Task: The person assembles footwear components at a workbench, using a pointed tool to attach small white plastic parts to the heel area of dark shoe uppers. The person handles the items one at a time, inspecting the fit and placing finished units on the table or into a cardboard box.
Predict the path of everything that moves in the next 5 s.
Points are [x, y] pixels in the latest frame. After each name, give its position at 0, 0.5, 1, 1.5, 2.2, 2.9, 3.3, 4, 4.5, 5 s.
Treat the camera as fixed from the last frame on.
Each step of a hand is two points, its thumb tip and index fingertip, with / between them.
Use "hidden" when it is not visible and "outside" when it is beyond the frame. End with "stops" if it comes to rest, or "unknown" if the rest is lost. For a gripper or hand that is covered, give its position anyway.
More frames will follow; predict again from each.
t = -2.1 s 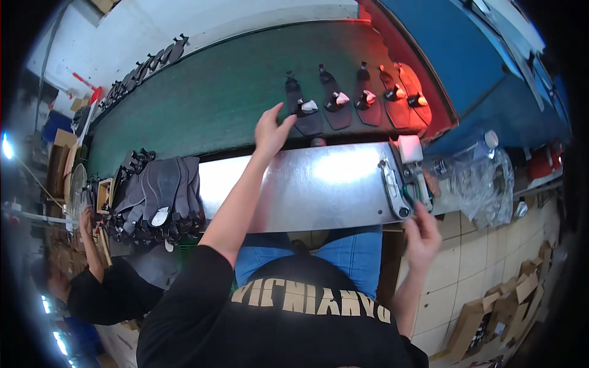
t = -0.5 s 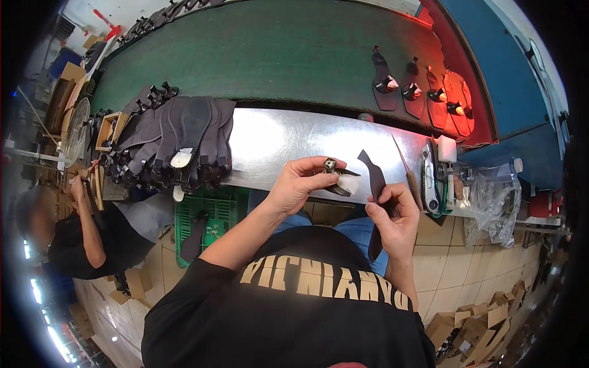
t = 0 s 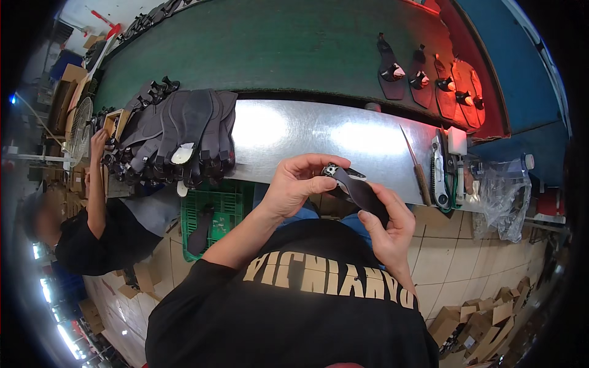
dark shoe sole: [366, 198] [364, 197] [365, 198] [365, 198] [362, 201] [359, 205] [365, 201] [358, 200] [358, 207] [354, 204]
black shoe heel with white patch: [339, 178] [339, 181] [336, 180] [337, 181] [335, 183] [338, 196] [342, 186] [337, 186] [340, 185] [333, 192]
left hand: [331, 186]/[338, 162] [331, 188]/[335, 167] [329, 189]/[333, 165] [330, 189]/[334, 168] [324, 193]/[335, 170] [320, 198]/[338, 186] [327, 189]/[346, 170] [329, 191]/[346, 174] [330, 188]/[347, 173] [332, 173]/[345, 171]
right hand: [363, 215]/[370, 184] [363, 216]/[368, 185] [362, 216]/[368, 185] [362, 215]/[367, 183] [361, 212]/[363, 182] [357, 214]/[357, 186] [358, 204]/[359, 182] [350, 210]/[348, 198] [343, 211]/[350, 200] [351, 203]/[358, 191]

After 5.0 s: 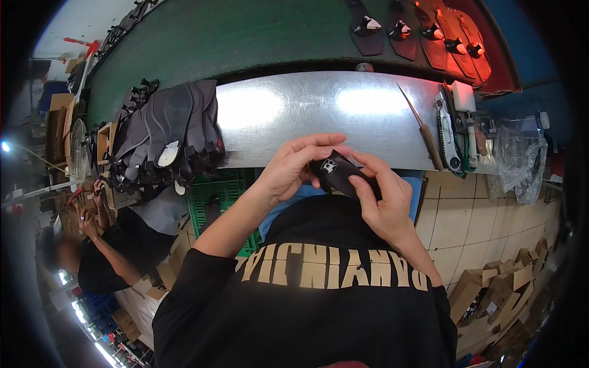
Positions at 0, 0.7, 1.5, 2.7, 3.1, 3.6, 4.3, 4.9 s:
dark shoe sole: [354, 179] [349, 190] [343, 128] [351, 108] [361, 99] [369, 105] stops
black shoe heel with white patch: [329, 168] [326, 177] [271, 146] [310, 145] [311, 134] [327, 131] stops
left hand: [325, 148]/[340, 143] [331, 170]/[340, 168] [280, 134]/[290, 124] [306, 121]/[319, 122] [310, 112]/[314, 109] [322, 111]/[324, 98] [276, 233]/[280, 228] [273, 213]/[276, 209]
right hand: [351, 179]/[356, 165] [347, 182]/[357, 181] [400, 126]/[402, 109] [409, 159]/[404, 153] [435, 215]/[433, 211] [413, 225]/[410, 223] [435, 201]/[436, 202] [429, 223]/[430, 226]

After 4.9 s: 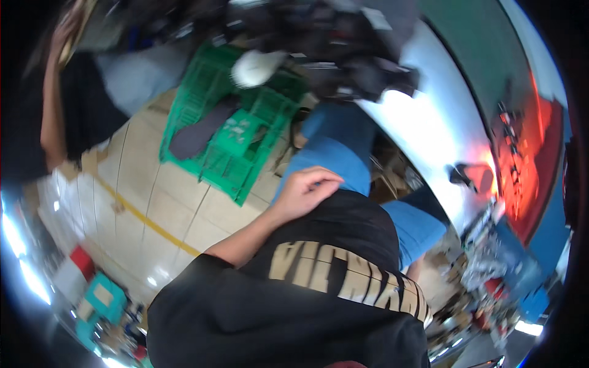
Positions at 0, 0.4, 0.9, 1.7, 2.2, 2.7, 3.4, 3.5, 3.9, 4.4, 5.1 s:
stool with taped black seat: hidden hidden hidden [305, 257] [311, 243] [302, 213] [255, 251] [244, 263] [240, 264] [245, 268] [245, 268]
left hand: [336, 186]/[341, 183] [407, 188]/[415, 187] [422, 138]/[418, 141] [431, 113]/[410, 106] [421, 124]/[408, 119] [424, 126]/[414, 119] [417, 122]/[409, 114] [417, 122]/[409, 114] [426, 119]/[417, 108] [440, 54]/[426, 37] [406, 108]/[394, 88]
right hand: [395, 248]/[391, 249] [363, 255]/[357, 256] [345, 255]/[336, 255] [342, 244]/[330, 240] [341, 249]/[332, 246] [341, 249]/[336, 248] [281, 253]/[291, 269] [273, 263]/[284, 278] [279, 268]/[278, 280] [301, 227]/[303, 226] [240, 192]/[239, 192]

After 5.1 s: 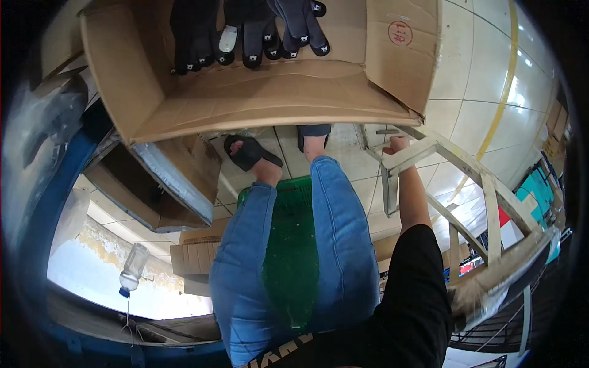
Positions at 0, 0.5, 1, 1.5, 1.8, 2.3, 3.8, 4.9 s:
wooden-handled awl: [390, 132] [407, 148] [428, 170] hidden hidden hidden hidden hidden
stool with taped black seat: [488, 248] [488, 248] [488, 248] [488, 248] [486, 251] [475, 257] [407, 304] outside
left hand: [164, 334]/[169, 324] [165, 323]/[171, 313] [166, 353]/[171, 345] [182, 367]/[194, 365] [188, 365]/[200, 362] outside stops
right hand: [397, 138]/[399, 133] [390, 122]/[388, 122] [420, 175]/[416, 178] [393, 267]/[399, 254] [427, 256]/[430, 244] [407, 269]/[408, 256] [363, 281]/[362, 264] [400, 11]/outside

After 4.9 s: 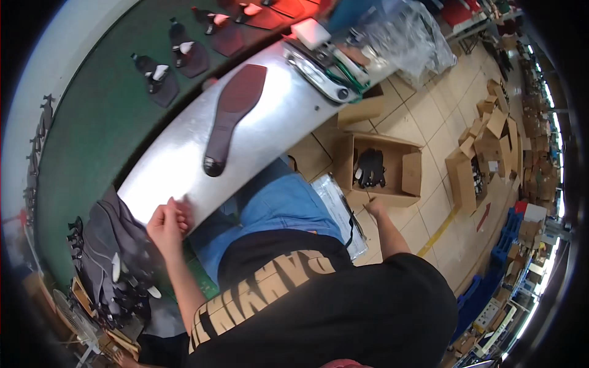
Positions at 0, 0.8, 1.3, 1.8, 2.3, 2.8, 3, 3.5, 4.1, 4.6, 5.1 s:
dark shoe sole: [232, 112] [232, 112] [232, 112] [232, 112] [232, 112] [232, 112] [232, 112] [232, 112] [214, 119] [224, 110] [220, 115]
black shoe heel with white patch: [214, 167] [214, 167] [214, 167] [214, 167] [214, 167] [214, 167] [214, 167] [214, 167] [182, 159] [207, 172] [188, 175]
wooden-handled awl: hidden hidden [332, 165] hidden hidden hidden hidden [344, 112] [254, 137] [224, 171] [222, 149]
open cardboard box of soles: [382, 169] [377, 167] [355, 172] [369, 172] [369, 172] [369, 172] [369, 172] hidden hidden hidden hidden
left hand: [169, 200]/[177, 214] [165, 205]/[173, 218] [172, 204]/[180, 215] [177, 200]/[183, 211] [214, 230]/[194, 214] [211, 220]/[198, 212] [194, 207]/[188, 206] [177, 192]/[171, 185] [181, 159]/[188, 147] [194, 156]/[204, 149] [167, 154]/[190, 152]
right hand: [365, 204]/[369, 201] [342, 183]/[343, 182] [333, 174]/[333, 180] [343, 176]/[343, 185] [346, 195]/[347, 204] [350, 183]/[351, 191] [349, 176]/[348, 182] [345, 138]/[342, 126] [261, 150]/[244, 135] [234, 176]/[224, 144] [231, 163]/[218, 147]

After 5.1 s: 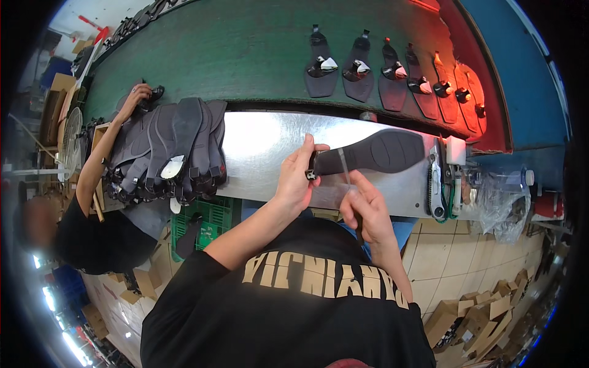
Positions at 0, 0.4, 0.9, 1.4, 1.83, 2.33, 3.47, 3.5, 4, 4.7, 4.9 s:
dark shoe sole: [370, 155] [374, 165] [387, 166] [378, 101] [368, 101] [386, 177] [423, 181] stops
black shoe heel with white patch: [312, 168] [319, 169] [321, 167] [329, 160] [322, 158] [365, 152] hidden hidden [417, 142] stops
wooden-handled awl: [347, 175] [344, 175] [339, 171] [344, 158] hidden hidden [389, 158] stops
dark shoe sole: [320, 66] [320, 66] [320, 66] [320, 66] [320, 66] [320, 66] [374, 172] [378, 173] [377, 186] [365, 189] [365, 190]
black shoe heel with white patch: [322, 66] [322, 66] [322, 66] [322, 66] [322, 66] [322, 66] [358, 161] [359, 161] [349, 167] [343, 169] [344, 170]
left hand: [310, 137]/[324, 153] [311, 125]/[329, 154] [323, 123]/[331, 149] [321, 119]/[337, 135] [308, 117]/[330, 134] [338, 98]/[356, 132] [343, 156]/[352, 141] [345, 158]/[353, 144] [339, 164]/[345, 146] [336, 171]/[343, 151] [336, 173]/[343, 153]
right hand: [348, 193]/[344, 169] [349, 188]/[343, 176] [349, 187]/[348, 183] [352, 179]/[353, 179] [322, 200]/[327, 203] [389, 182]/[397, 177] [410, 154]/[396, 138] [414, 155]/[400, 139] [369, 199]/[386, 179] [364, 202]/[373, 176] [364, 202]/[373, 174]

